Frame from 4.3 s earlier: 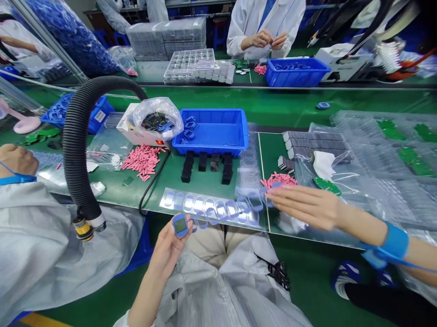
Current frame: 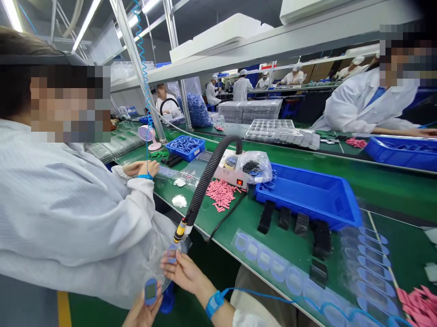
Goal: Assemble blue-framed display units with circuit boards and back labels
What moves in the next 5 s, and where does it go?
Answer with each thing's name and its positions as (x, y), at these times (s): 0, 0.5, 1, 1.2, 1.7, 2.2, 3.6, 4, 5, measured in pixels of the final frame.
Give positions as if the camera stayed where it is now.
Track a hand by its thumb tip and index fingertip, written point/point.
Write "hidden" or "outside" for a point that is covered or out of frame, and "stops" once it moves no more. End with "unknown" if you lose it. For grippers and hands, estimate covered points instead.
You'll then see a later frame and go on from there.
blue-framed display unit: (151, 292) (208, 301) (347, 325) outside outside outside outside outside outside
blue-rimmed clear lens cover: (172, 255) (239, 292) outside outside outside outside hidden hidden hidden

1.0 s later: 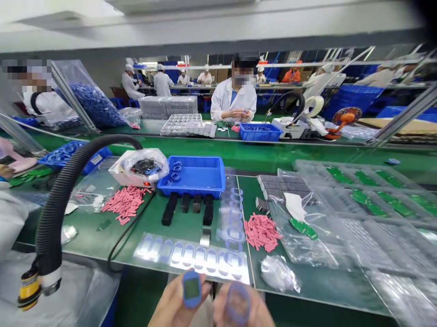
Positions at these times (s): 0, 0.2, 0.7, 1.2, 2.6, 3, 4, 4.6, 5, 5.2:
blue-framed display unit: (192, 289) (221, 266) (235, 273) (231, 268) (224, 283) (224, 280) (233, 295) (235, 294) (231, 291) (235, 292)
blue-rimmed clear lens cover: (238, 302) (268, 263) (274, 274) (271, 270) hidden hidden hidden hidden hidden hidden
left hand: (188, 279)/(196, 269) (212, 265)/(218, 255) (225, 265)/(238, 259) (220, 262)/(233, 254) (225, 302)/(225, 275) (223, 295)/(224, 271) (233, 305)/(234, 286) (224, 295)/(234, 291) (228, 298)/(229, 290) (232, 301)/(231, 294)
right hand: (250, 295)/(224, 280) (278, 269)/(254, 258) (282, 271)/(260, 263) (283, 267)/(258, 262) (230, 294)/(232, 267) (230, 293)/(231, 266) (238, 294)/(234, 293) (230, 301)/(235, 277) (238, 289)/(235, 283) (243, 289)/(239, 285)

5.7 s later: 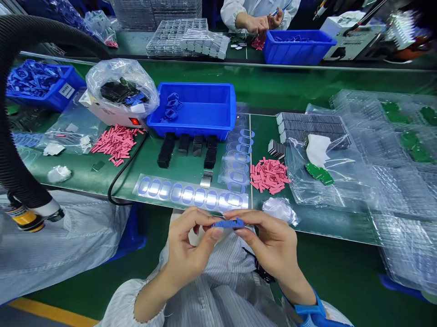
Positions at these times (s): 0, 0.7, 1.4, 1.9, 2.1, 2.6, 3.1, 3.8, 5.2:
blue-framed display unit: (229, 223) (234, 234) (252, 234) (255, 227) (258, 224) (245, 226) (238, 225) (238, 226) (242, 225)
green circuit board: (313, 171) (313, 171) (313, 171) (319, 164) (300, 172) (252, 208) (247, 226) (242, 227) (240, 232)
left hand: (221, 226)/(222, 227) (231, 243)/(233, 231) (234, 227)/(243, 207) (238, 219)/(250, 216) (242, 217)/(256, 211) (235, 217)/(249, 211) (241, 234)/(238, 209) (245, 241)/(238, 213) (235, 228)/(241, 215)
right hand: (236, 227)/(232, 222) (245, 228)/(237, 222) (249, 227)/(236, 219) (323, 168)/(319, 166) (310, 179)/(302, 173) (261, 215)/(254, 200) (254, 237)/(253, 215) (254, 236)/(248, 218) (249, 232)/(245, 224)

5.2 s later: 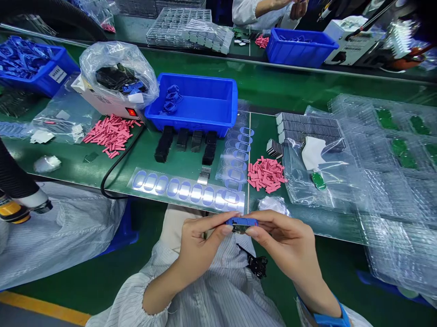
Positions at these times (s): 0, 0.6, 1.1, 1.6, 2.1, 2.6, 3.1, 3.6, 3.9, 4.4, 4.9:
blue-framed display unit: (242, 222) (241, 222) (245, 222) (284, 73) (317, 66) stops
green circuit board: (240, 229) (242, 222) (248, 223) (283, 72) (318, 61) stops
dark LCD glass panel: hidden hidden hidden (202, 171) (202, 171) (201, 170) (205, 179) (214, 247) (218, 236) (227, 236) (217, 217)
left hand: (233, 225)/(239, 212) (241, 240)/(238, 208) (238, 233)/(237, 212) (206, 205)/(209, 197) unknown
right hand: (247, 229)/(243, 221) (253, 218)/(247, 212) (252, 231)/(245, 215) (263, 105)/(266, 100) (263, 122)/(264, 119) (204, 168)/(218, 169) (200, 182)/(205, 177) (209, 255)/(209, 254) (229, 230)/(225, 238) (240, 225)/(235, 233) (266, 226)/(264, 231)

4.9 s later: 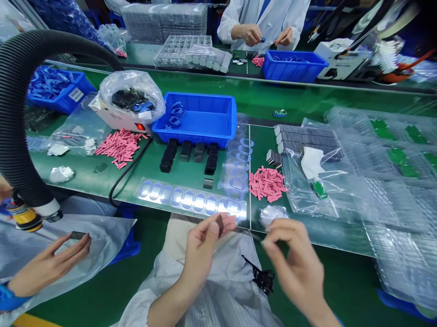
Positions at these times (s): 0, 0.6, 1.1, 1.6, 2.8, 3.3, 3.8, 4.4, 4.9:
dark LCD glass panel: (219, 225) (230, 231) (243, 257) (241, 244) (231, 223) (244, 248) (274, 206) (288, 211) (287, 210)
left hand: (217, 221)/(228, 214) (229, 225)/(241, 222) (231, 249)/(264, 259) (241, 255)/(249, 232) (233, 227)/(234, 212) (237, 231)/(254, 218) (237, 188)/(236, 181) (188, 114)/(184, 110) (200, 106)/(194, 107)
right hand: (267, 234)/(266, 240) (261, 236)/(264, 216) (243, 276)/(240, 248) (253, 234)/(250, 240) (279, 216)/(282, 220) (265, 254)/(254, 225) (285, 210)/(279, 200) (286, 207)/(281, 199) (284, 206)/(281, 198)

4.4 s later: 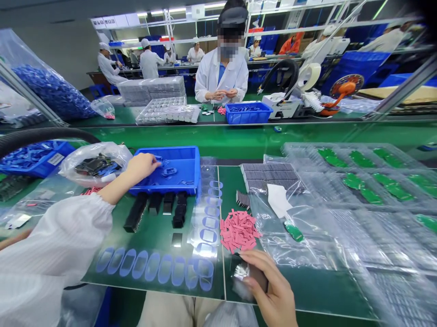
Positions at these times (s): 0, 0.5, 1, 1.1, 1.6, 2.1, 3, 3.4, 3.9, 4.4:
dark LCD glass panel: (254, 275) (254, 274) (260, 277) (255, 272) (193, 314) outside outside (176, 323) outside outside
blue plastic frame: hidden (163, 159) (178, 229) (188, 264) outside outside outside (176, 325) outside outside
left hand: (160, 167)/(157, 163) (169, 160)/(165, 161) (169, 226)/(181, 239) (172, 263)/(187, 280) outside outside/(186, 302) outside/(182, 301) outside/(184, 300) outside/(180, 306) outside
right hand: (247, 273)/(242, 261) (247, 270)/(242, 261) (259, 284)/(254, 266) (257, 284)/(252, 264) (194, 317)/(191, 292) outside outside/(181, 318) outside/(186, 315) (235, 203)/(236, 191) (192, 307)/(183, 264)

